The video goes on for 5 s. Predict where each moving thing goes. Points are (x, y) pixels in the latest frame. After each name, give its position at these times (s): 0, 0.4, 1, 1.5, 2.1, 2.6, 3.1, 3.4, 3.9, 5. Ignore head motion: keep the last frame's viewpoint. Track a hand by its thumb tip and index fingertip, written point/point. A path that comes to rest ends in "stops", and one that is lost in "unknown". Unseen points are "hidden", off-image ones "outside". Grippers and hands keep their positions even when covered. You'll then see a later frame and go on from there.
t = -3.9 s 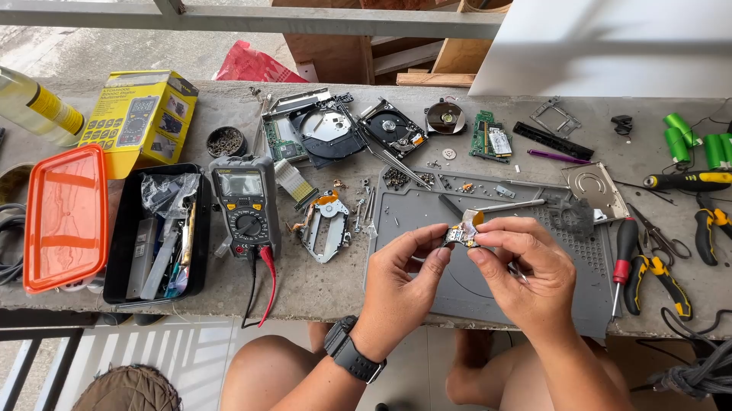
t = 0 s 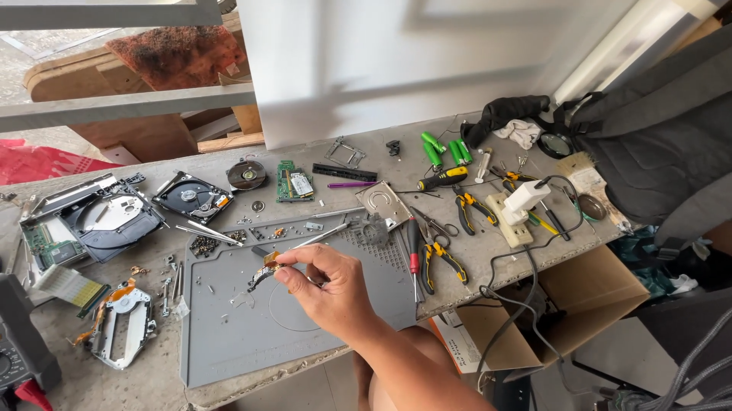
small optical pickup with orange ribbon cable: (264, 272) (265, 268) (269, 272) (250, 277) (268, 291) (258, 292) (237, 282) (243, 285) (256, 293) (267, 293)
metal tweezers: (317, 277) (318, 278) (325, 289) (302, 284) (304, 295) (300, 304) (296, 314) (296, 312) (310, 298) (308, 275)
left hand: (30, 320)/(23, 293) (62, 338)/(44, 315) (261, 300)/(253, 270) (238, 301)/(238, 277) (250, 311)/(252, 288) (246, 304)/(242, 299) (230, 300)/(225, 296) (236, 301)/(234, 298) (246, 310)/(252, 297) (253, 310)/(259, 303)
right hand: (279, 272)/(280, 265) (283, 268)/(282, 260) (284, 281)/(285, 272) (286, 281)/(280, 272) (279, 300)/(264, 274) (259, 310)/(250, 282) (259, 318)/(251, 317) (261, 321)/(256, 313) (274, 299)/(268, 291) (288, 281)/(270, 285)

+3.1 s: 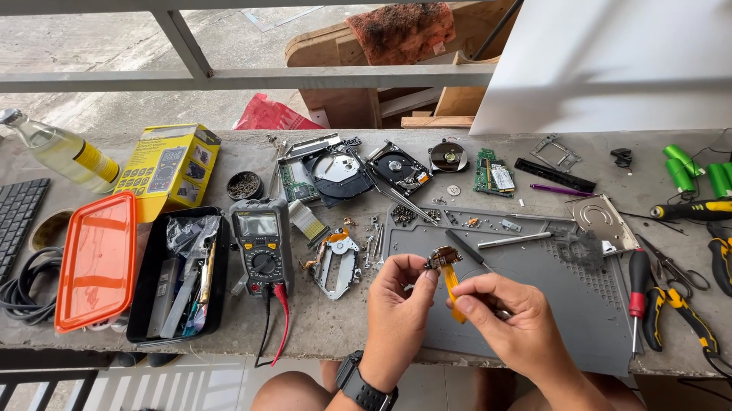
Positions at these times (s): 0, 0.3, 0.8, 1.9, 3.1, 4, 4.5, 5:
small optical pickup with orange ribbon cable: (443, 259) (448, 264) (460, 276) (468, 279) (469, 277) (432, 274) (448, 281) (454, 277)
metal tweezers: (501, 311) (501, 308) (522, 300) (513, 275) (508, 280) (472, 286) (470, 291) (467, 288)
left hand: (432, 273)/(427, 268) (436, 277)/(433, 272) (445, 288)/(452, 277) (457, 292)/(460, 285) (462, 284)/(464, 279) (422, 272)/(424, 274) (438, 282)/(441, 276) (454, 292)/(448, 277)
right hand: (461, 301)/(452, 296) (462, 304)/(459, 295) (480, 288)/(475, 278) (496, 275)/(462, 270) (466, 291)/(473, 276) (470, 288)/(461, 278) (474, 282)/(457, 263) (465, 289)/(458, 265)

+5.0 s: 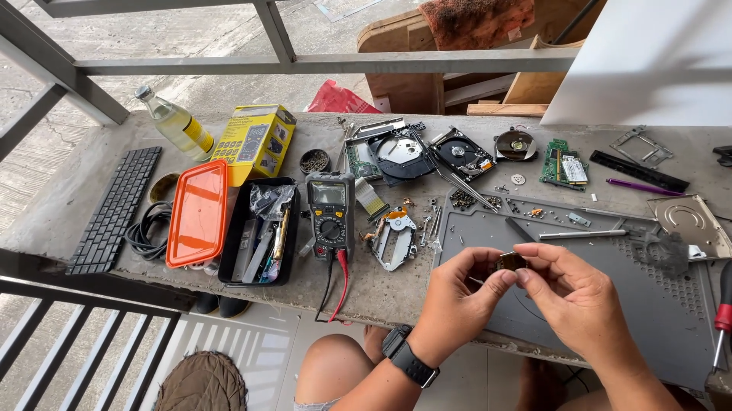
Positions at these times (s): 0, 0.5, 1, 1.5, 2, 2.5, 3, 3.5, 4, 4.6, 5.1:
small optical pickup with orange ribbon cable: (510, 263) (506, 260) (489, 250) (482, 252) (532, 321) (472, 280) (365, 219) (416, 230) (480, 248) (482, 246) (473, 241)
metal tweezers: (523, 276) (520, 273) (517, 270) (531, 277) (525, 274) (537, 279) (549, 284) stops
tiny metal pin tool: hidden hidden hidden hidden hidden hidden hidden (468, 236) (498, 257) (507, 261) (511, 250)
left hand: (510, 275)/(504, 262) (498, 270)/(500, 261) (474, 257)/(476, 251) (473, 260)/(476, 256) (518, 325)/(519, 316) (446, 288)/(452, 280) (362, 230)/(368, 229) (410, 240)/(415, 238) (475, 255)/(482, 254) (475, 256)/(479, 252) (463, 248)/(468, 249)
right hand: (521, 276)/(516, 252) (515, 276)/(520, 255) (533, 267)/(530, 251) (548, 258)/(542, 250) (537, 258)/(531, 249) (485, 266)/(478, 257) (440, 244)/(443, 245) (481, 231)/(471, 238) (504, 254)/(495, 260) (523, 248)/(513, 251) (527, 252)/(520, 255)

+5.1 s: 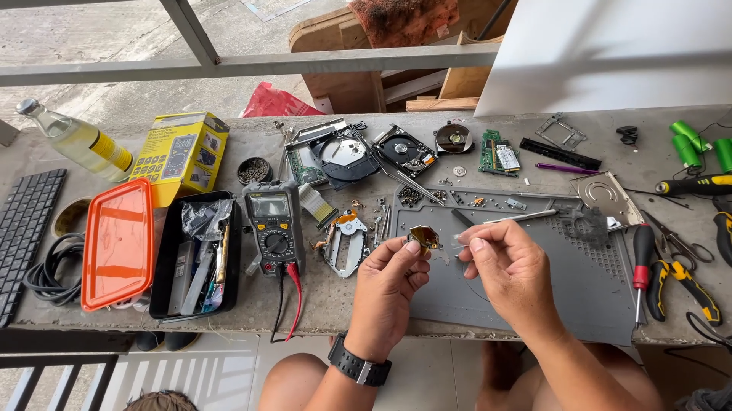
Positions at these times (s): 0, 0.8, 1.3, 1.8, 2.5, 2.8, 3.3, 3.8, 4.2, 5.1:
small optical pickup with orange ribbon cable: (424, 237) (424, 234) (424, 238) (423, 241) (424, 256) (424, 254) (431, 257) (399, 251) (422, 255) (410, 268)
tiny metal pin tool: (460, 242) (455, 256) (436, 264) (437, 260) (444, 254) (447, 251) (452, 247) (432, 253) hidden hidden
left hand: (415, 246)/(420, 246) (417, 242)/(415, 240) (420, 246)/(418, 231) (418, 250)/(414, 246) (426, 263)/(428, 261) (429, 259)/(427, 258) (424, 260)/(425, 255) (394, 254)/(394, 248) (413, 259)/(416, 247) (404, 275)/(400, 272)
right hand: (475, 242)/(469, 246) (464, 254)/(462, 245) (449, 262)/(444, 259) (453, 265)/(448, 260) (444, 264)/(433, 267) (439, 262)/(435, 262) (459, 248)/(459, 246) (445, 250)/(442, 241) (452, 247)/(444, 231) (472, 232)/(464, 226)

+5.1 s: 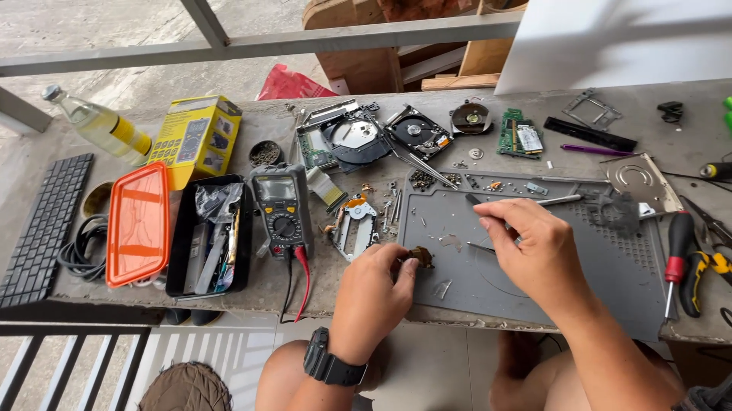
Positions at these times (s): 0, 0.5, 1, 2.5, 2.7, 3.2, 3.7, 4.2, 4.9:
left hand: (413, 263)/(410, 259) (412, 257)/(403, 250) (343, 220)/(339, 206) (361, 245)/(349, 225) (360, 243)/(353, 228) (366, 244)/(370, 246) (376, 238)/(375, 236) (425, 265)/(430, 243) (377, 262)/(380, 263)
right hand: (486, 219)/(477, 212) (471, 236)/(464, 229) (491, 243)/(485, 234) (462, 245)/(459, 235) (461, 245)/(458, 236) (458, 248)/(455, 239) (454, 252)/(448, 243) (439, 265)/(432, 259) (462, 256)/(455, 251)

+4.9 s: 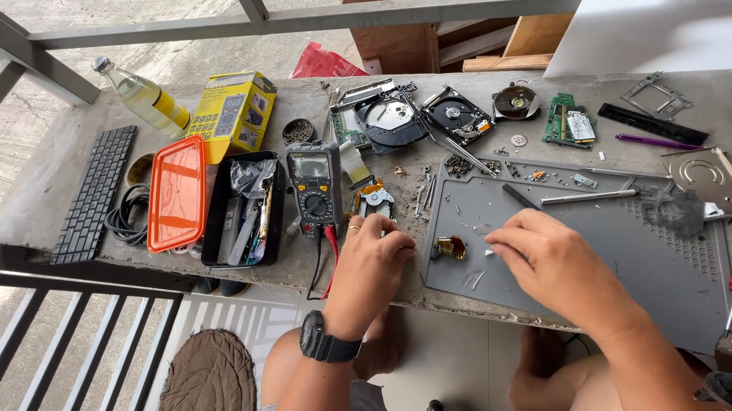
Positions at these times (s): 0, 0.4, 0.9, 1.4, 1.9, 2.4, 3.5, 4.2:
left hand: (407, 246)/(409, 248) (405, 243)/(407, 250) (412, 218)/(414, 220) (412, 218)/(413, 217) (424, 206)/(423, 210) (440, 206)/(437, 209) (346, 189)/(357, 211) (394, 227)/(378, 227)
right hand: (497, 246)/(490, 240) (508, 229)/(501, 225) (503, 230)/(498, 225) (504, 231)/(499, 226) (505, 228)/(500, 224) (508, 226)/(498, 224) (495, 236)/(490, 230) (483, 240)/(477, 233)

